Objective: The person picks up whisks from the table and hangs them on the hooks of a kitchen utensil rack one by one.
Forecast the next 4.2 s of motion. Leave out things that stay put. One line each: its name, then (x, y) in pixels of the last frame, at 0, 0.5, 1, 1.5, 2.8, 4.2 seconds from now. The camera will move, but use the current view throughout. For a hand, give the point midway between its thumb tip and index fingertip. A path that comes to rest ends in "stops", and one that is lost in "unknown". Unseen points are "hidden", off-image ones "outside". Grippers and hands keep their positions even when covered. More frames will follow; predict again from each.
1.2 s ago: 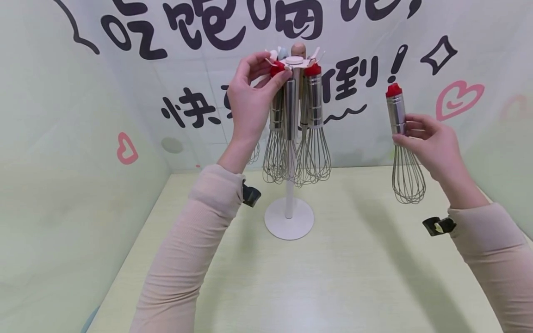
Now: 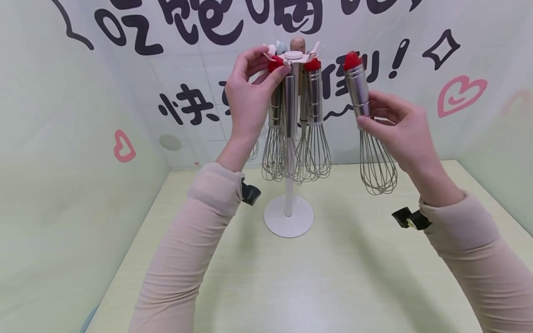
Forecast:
steel whisk with red cap: (366, 123) (352, 121) (344, 120) (340, 121) (318, 128) (308, 127)
right hand: (352, 109) (337, 107) (329, 104) (325, 106) (307, 114) (342, 111)

